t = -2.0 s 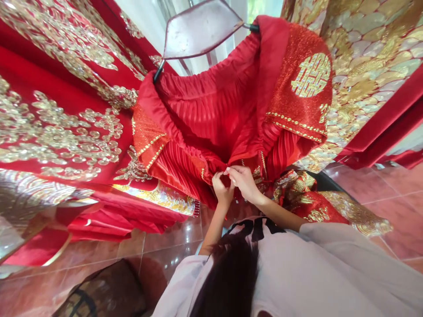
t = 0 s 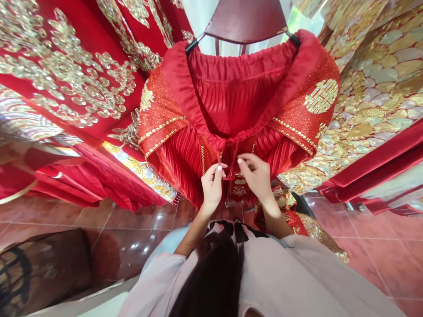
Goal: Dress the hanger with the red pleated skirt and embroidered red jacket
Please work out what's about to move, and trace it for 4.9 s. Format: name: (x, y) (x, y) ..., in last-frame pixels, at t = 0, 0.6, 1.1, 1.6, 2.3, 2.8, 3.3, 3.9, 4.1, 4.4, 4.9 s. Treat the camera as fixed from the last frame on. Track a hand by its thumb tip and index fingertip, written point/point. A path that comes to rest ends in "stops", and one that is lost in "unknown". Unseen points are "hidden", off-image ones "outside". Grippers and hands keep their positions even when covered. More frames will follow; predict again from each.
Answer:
red pleated skirt: (235, 132) (232, 132) (234, 132) (233, 132) (233, 131) (232, 139) stops
left hand: (221, 165)/(227, 166) (225, 173)/(227, 176) (222, 159)/(221, 161) (220, 160)/(212, 153) (169, 167)/(164, 165) (206, 138)/(196, 151) (214, 114)/(205, 107) (226, 120)/(226, 126) (229, 121)/(228, 124) (235, 107)/(227, 107) (198, 103)/(200, 103)
right hand: (234, 162)/(233, 160) (223, 168)/(220, 168) (223, 168)/(221, 170) (222, 171)/(221, 171) (225, 169)/(224, 169) (252, 148)/(252, 146) (266, 117)/(265, 121) (248, 116)/(246, 117) (251, 116)/(249, 118) (244, 104)/(247, 100) (263, 116)/(262, 111)

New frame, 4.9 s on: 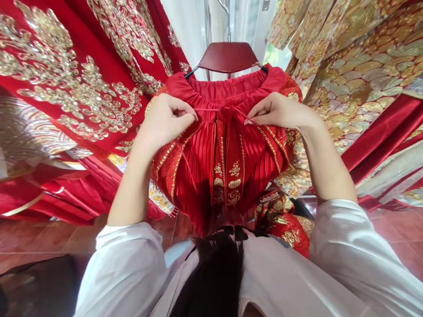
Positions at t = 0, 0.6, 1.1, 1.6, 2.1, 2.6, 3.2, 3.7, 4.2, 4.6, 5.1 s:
red pleated skirt: (227, 148) (226, 146) (226, 146) (228, 144) (226, 145) (226, 142) (234, 140) (227, 136) (231, 139) stops
left hand: (195, 117)/(197, 118) (227, 100)/(219, 108) (220, 111)/(217, 114) (214, 110)/(210, 113) (211, 112)/(204, 118) (194, 90)/(192, 84) (189, 86)/(188, 84) (181, 64)/(181, 75) (180, 90)/(175, 97) (201, 125)/(188, 112) (189, 89)/(179, 87)
right hand: (249, 125)/(248, 121) (224, 101)/(217, 100) (222, 107)/(219, 109) (235, 110)/(237, 113) (237, 113)/(245, 114) (272, 88)/(271, 73) (279, 62)/(292, 79) (282, 58)/(292, 75) (283, 82)/(284, 90) (279, 84)/(279, 86) (286, 80)/(284, 86)

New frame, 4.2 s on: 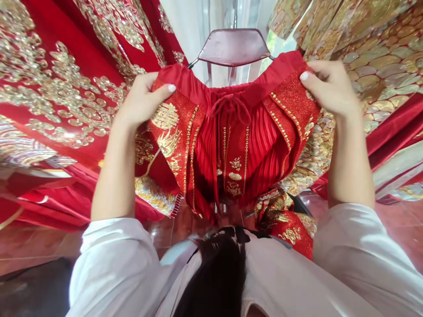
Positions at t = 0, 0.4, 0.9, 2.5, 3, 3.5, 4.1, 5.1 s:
gold-embroidered red jacket: (288, 225) (288, 225) (288, 225) (288, 225) (288, 225) (288, 226) (282, 217) (217, 223)
left hand: (179, 87)/(171, 95) (202, 125)/(187, 111) (188, 86)/(176, 83) unknown
right hand: (293, 78)/(293, 87) (288, 80)/(286, 82) (300, 76)/(292, 82) (288, 54)/(307, 72) (298, 154)/(297, 134) (274, 198)/(273, 190) (276, 213)/(266, 209) (192, 214)/(189, 211)

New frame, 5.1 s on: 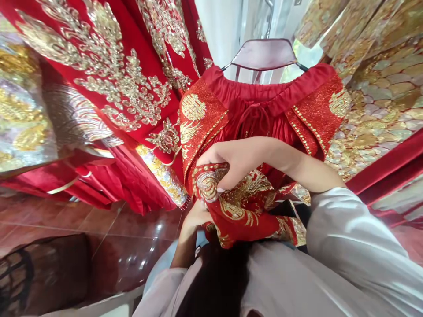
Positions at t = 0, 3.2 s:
gold-embroidered red jacket: (238, 203) (228, 135)
right hand: (217, 191)/(215, 188) (222, 104)/(219, 98)

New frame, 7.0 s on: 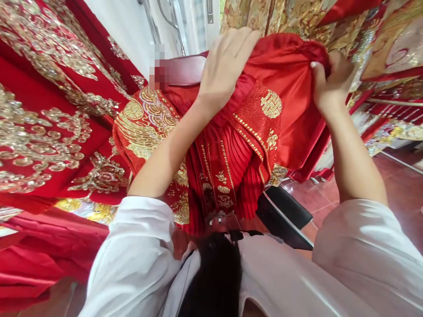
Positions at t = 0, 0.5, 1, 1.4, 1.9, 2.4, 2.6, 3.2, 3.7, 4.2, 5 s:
red pleated skirt: (228, 154) (235, 159) (207, 195) stops
gold-embroidered red jacket: (178, 141) (187, 141) (198, 141) (198, 143) (199, 141) (201, 140) (201, 136) (204, 139) (197, 139) (198, 135) (202, 138)
left hand: (233, 60)/(252, 31) (237, 105)/(248, 92) (198, 141)/(195, 140) (163, 72)/(143, 94) (138, 105)/(137, 118) (193, 151)/(162, 137) (187, 177)/(173, 167) (218, 201)/(217, 188) (197, 197)/(191, 191) unknown

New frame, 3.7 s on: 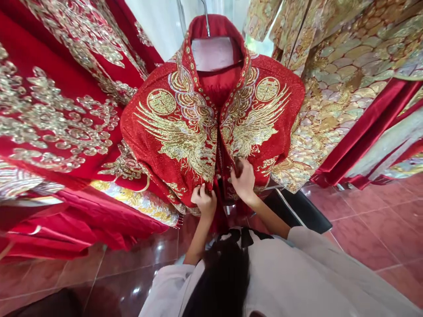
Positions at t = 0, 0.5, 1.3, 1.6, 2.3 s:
right hand: (235, 168)/(237, 158) (224, 188)/(219, 185) (249, 196)/(250, 192) (240, 202)/(242, 196) (233, 200)/(235, 195)

